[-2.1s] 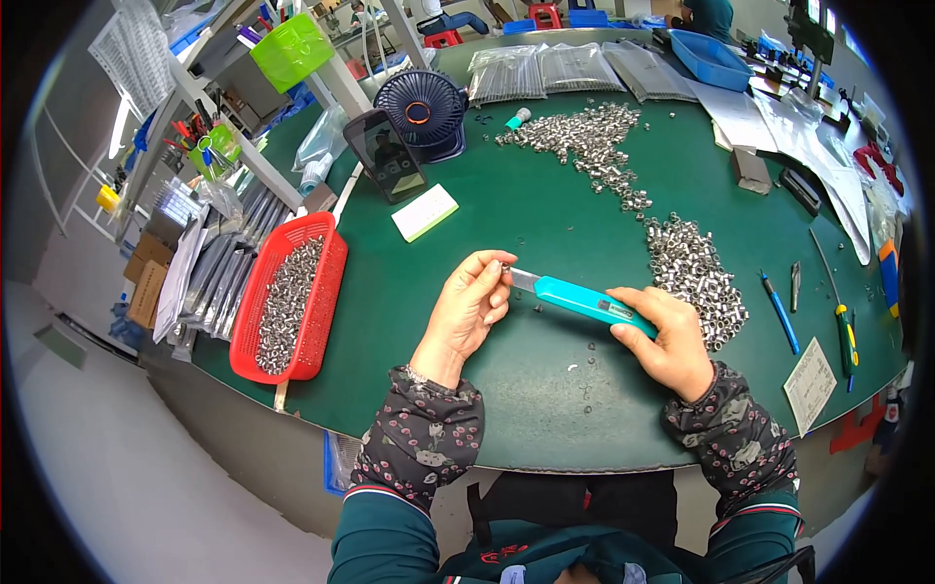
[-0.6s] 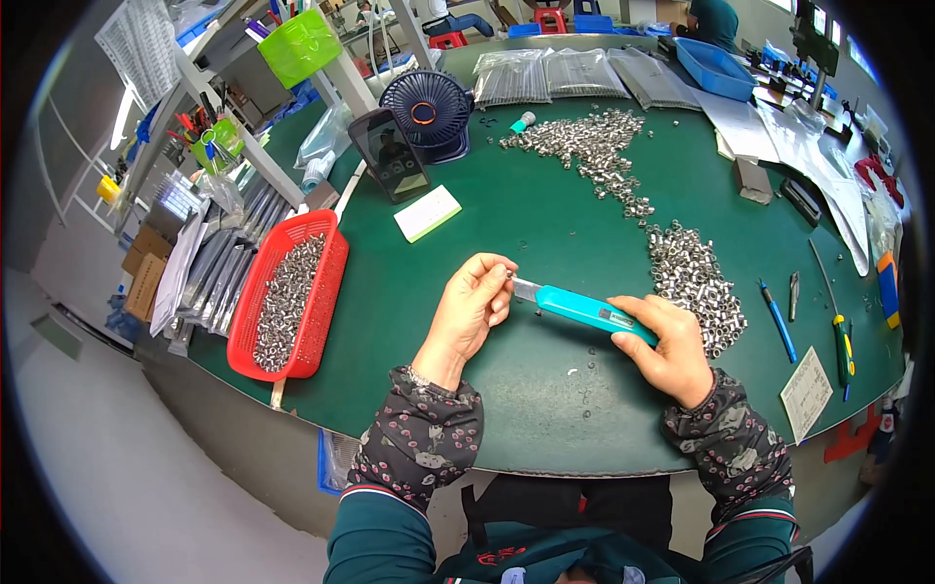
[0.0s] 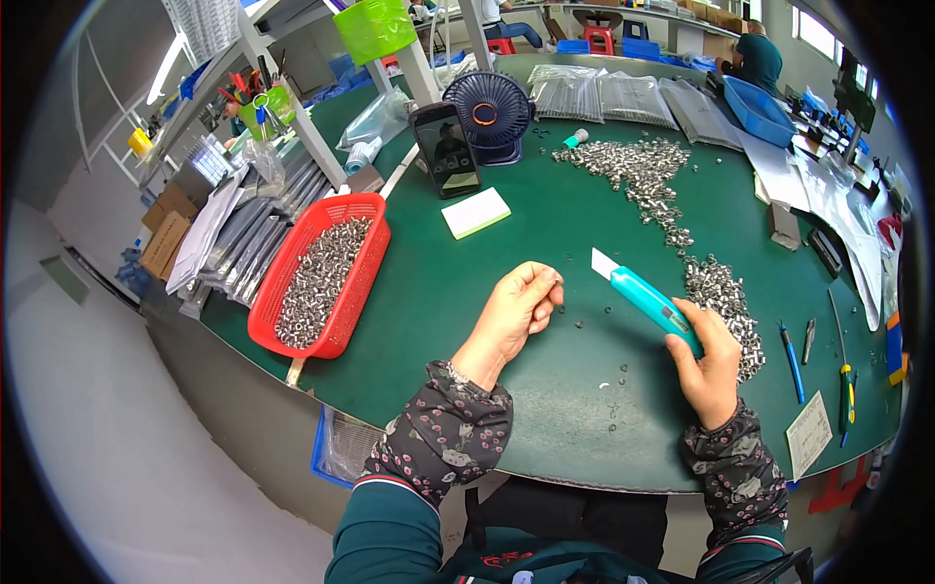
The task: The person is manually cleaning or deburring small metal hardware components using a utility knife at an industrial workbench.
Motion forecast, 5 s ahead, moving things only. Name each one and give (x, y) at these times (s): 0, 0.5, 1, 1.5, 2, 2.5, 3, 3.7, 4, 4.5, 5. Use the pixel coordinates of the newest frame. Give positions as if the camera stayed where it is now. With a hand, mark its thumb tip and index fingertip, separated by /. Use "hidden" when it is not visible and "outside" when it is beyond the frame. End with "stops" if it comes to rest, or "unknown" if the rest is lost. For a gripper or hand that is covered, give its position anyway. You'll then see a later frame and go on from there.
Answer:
teal utility knife: (647, 299) (644, 292) (622, 326) (636, 310) (634, 312) (627, 323) (641, 300) (622, 323) stops
right hand: (673, 339)/(683, 305) (677, 332)/(685, 299) (650, 357)/(653, 329) (661, 346)/(669, 316) (659, 346)/(665, 318) (653, 355)/(659, 327) (664, 333)/(666, 309) (647, 353)/(646, 332) (646, 354)/(645, 333) (650, 351)/(656, 323) (652, 351)/(659, 322)

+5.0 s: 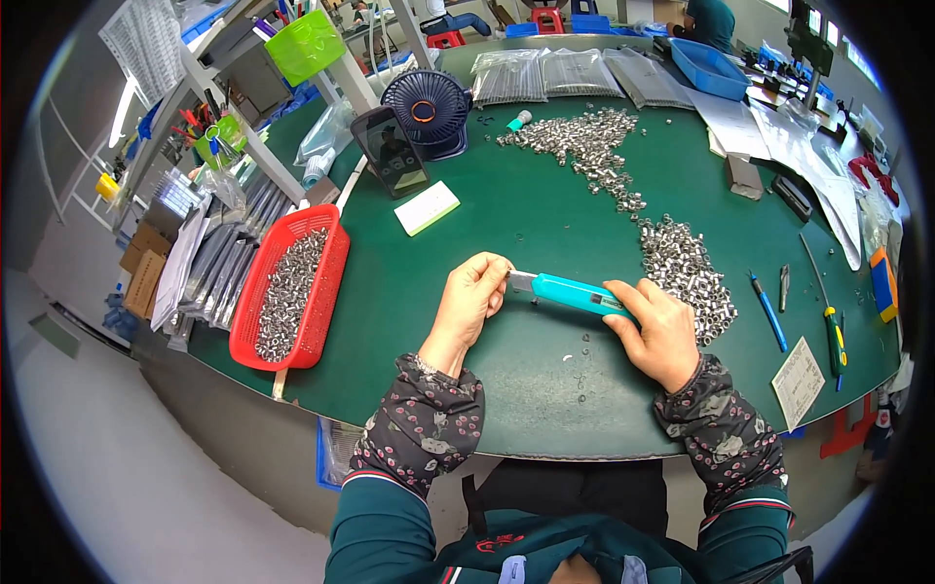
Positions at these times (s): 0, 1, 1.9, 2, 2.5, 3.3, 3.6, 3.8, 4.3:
teal utility knife: (577, 295) (575, 305) (588, 304) (581, 294) (582, 294) (581, 289) (596, 282) (600, 279) (591, 271)
small silver metal part: (510, 270) (502, 275) (518, 298) (509, 283) (507, 264) (511, 271) (499, 255) stops
left hand: (501, 260)/(510, 273) (495, 255)/(498, 285) (519, 284)/(501, 305) (511, 273)/(503, 299) (497, 263)/(504, 257) (503, 266)/(511, 267) (488, 253)/(500, 256) stops
right hand: (614, 319)/(617, 290) (611, 328)/(610, 300) (638, 313)/(622, 281) (633, 313)/(623, 280) (616, 322)/(617, 293) (621, 314)/(623, 281) (633, 303)/(628, 272) (636, 300)/(633, 269) (628, 302)/(632, 269)

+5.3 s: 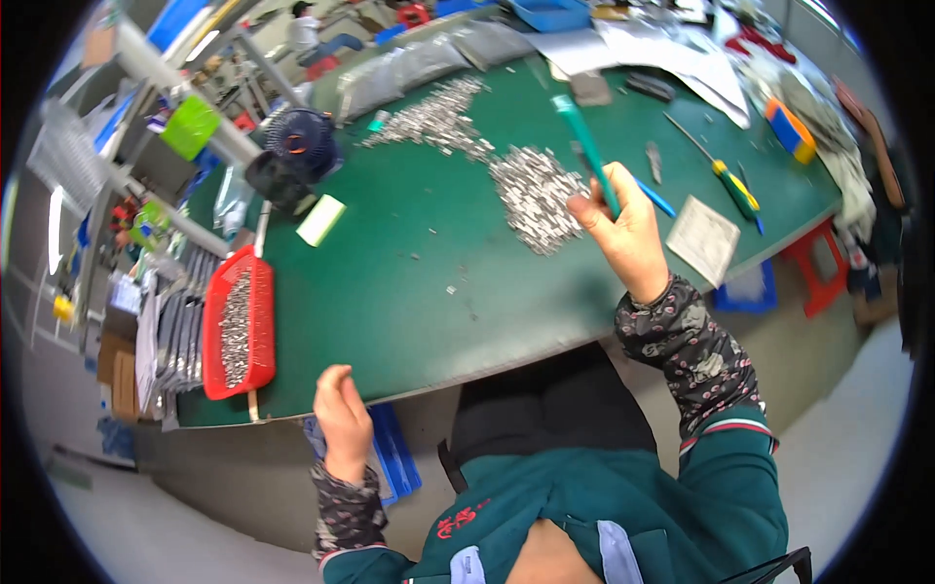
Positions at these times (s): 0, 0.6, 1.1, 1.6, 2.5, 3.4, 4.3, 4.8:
teal utility knife: (587, 147) (724, 197) (708, 177) (716, 182) (699, 184) (443, 228) (436, 255) (435, 251)
small silver metal part: hidden hidden hidden hidden hidden (355, 238) (378, 250) (381, 254)
left hand: (343, 380)/(342, 368) (427, 390)/(439, 389) (456, 380)/(468, 382) (553, 372)/(549, 367) (549, 262)/(546, 252) (347, 240)/(353, 237) (370, 246)/(380, 248) (373, 246)/(382, 257)
right hand: (578, 197)/(597, 197) (721, 217)/(720, 220) (705, 203)/(702, 210) (712, 207)/(711, 216) (676, 194)/(681, 205) (468, 243)/(476, 232) (463, 263)/(464, 246) (467, 260)/(463, 236)

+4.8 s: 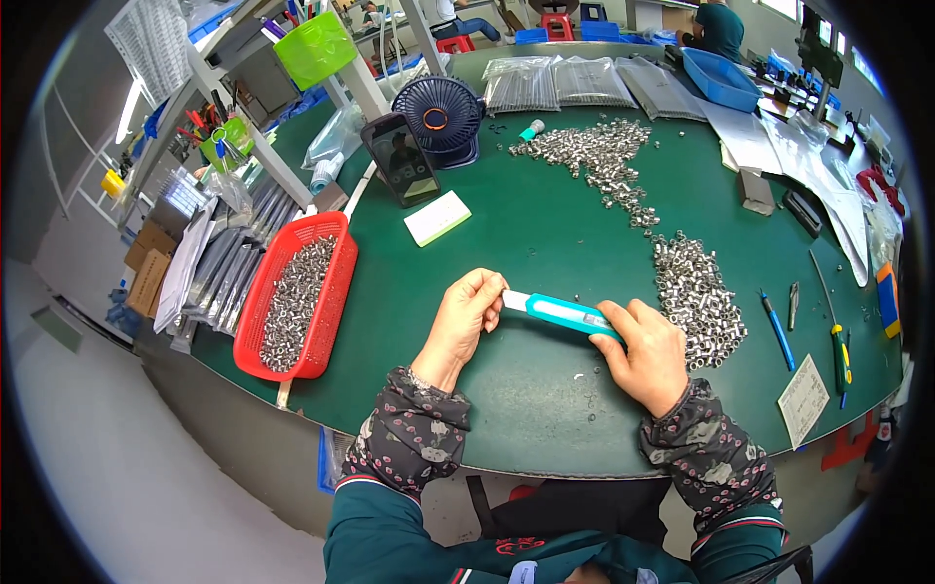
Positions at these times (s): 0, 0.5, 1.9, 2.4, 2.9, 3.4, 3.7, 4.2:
teal utility knife: (570, 315) (569, 315) (590, 292) (593, 297) (573, 311) (571, 317) (568, 305) (578, 307)
small silver metal part: (503, 289) (501, 290) (489, 268) (488, 272) (500, 276) (503, 282) (493, 282) (494, 275)
left hand: (497, 277)/(503, 292) (500, 274)/(501, 298) (484, 268)/(492, 283) (482, 270)/(489, 267) (497, 278)/(496, 271) (497, 280)/(499, 277) (488, 274)/(497, 287) (486, 272)/(499, 267)
right hand: (600, 339)/(607, 313) (603, 339)/(608, 311) (622, 323)/(631, 292) (631, 325)/(625, 294) (607, 340)/(609, 313) (602, 343)/(602, 318) (607, 340)/(613, 306) (609, 337)/(612, 310)

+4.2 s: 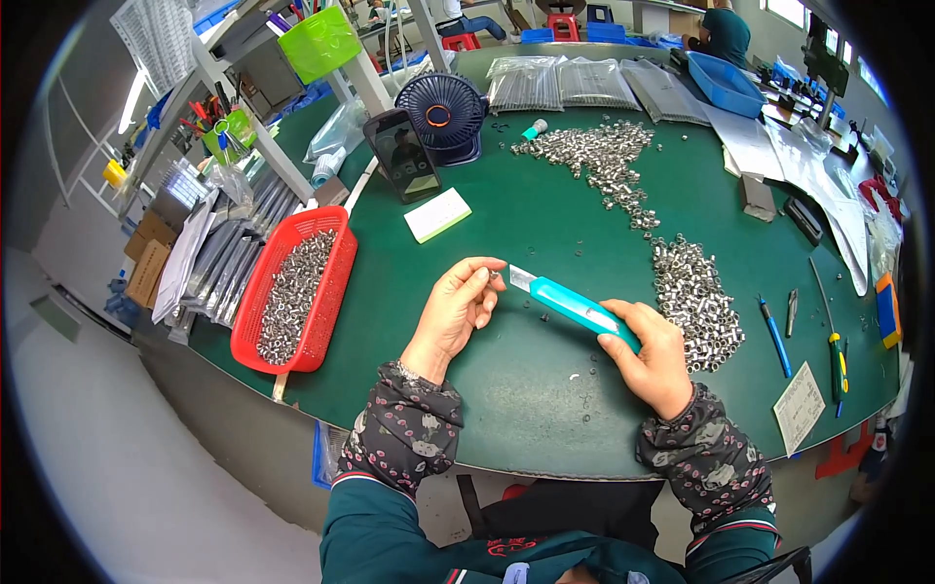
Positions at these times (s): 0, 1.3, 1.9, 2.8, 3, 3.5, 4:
teal utility knife: (576, 307) (655, 223) (706, 205) (577, 315) (577, 315) (577, 311) (597, 292)
left hand: (484, 269)/(498, 265) (489, 270)/(493, 275) (640, 323)/(639, 310) (497, 270)/(507, 269) (497, 272)/(507, 278) (499, 271)/(508, 288) (491, 264)/(502, 289)
right hand: (607, 338)/(610, 310) (672, 276)/(680, 246) (710, 253)/(719, 232) (605, 343)/(606, 317) (607, 342)/(605, 318) (616, 337)/(618, 307) (629, 323)/(634, 292)

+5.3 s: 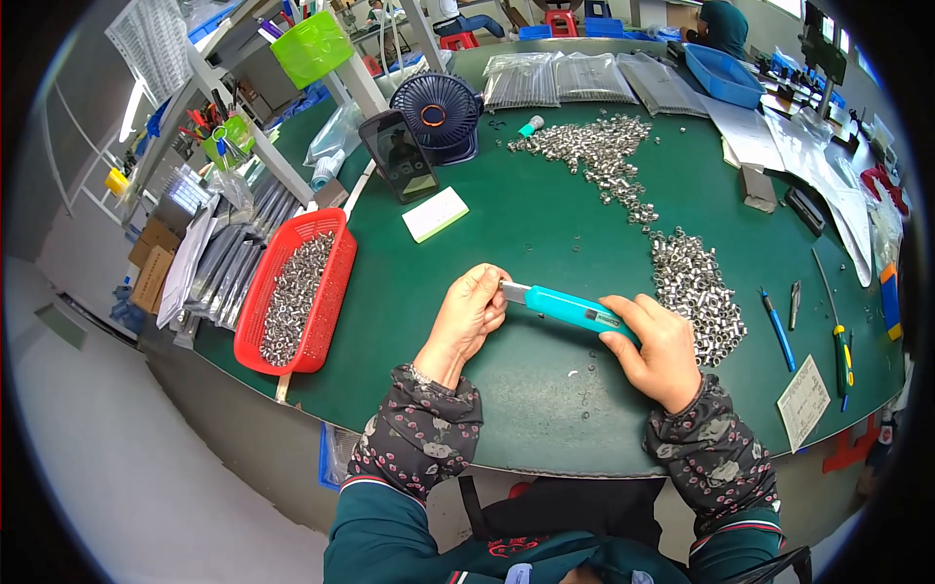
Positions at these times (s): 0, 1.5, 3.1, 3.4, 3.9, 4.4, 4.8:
teal utility knife: (571, 310) (567, 306) (571, 307) (591, 277) (583, 302) (580, 306) (577, 311)
left hand: (492, 269)/(505, 283) (489, 266)/(502, 284) (500, 276)/(506, 274) (491, 269)/(499, 265) (495, 270)/(502, 263) (499, 272)/(501, 264) (503, 277)/(506, 270)
right hand: (609, 338)/(613, 307) (609, 338)/(612, 303) (609, 335)/(612, 304) (626, 315)/(633, 280) (614, 328)/(617, 300) (609, 333)/(610, 308) (608, 337)/(605, 315)

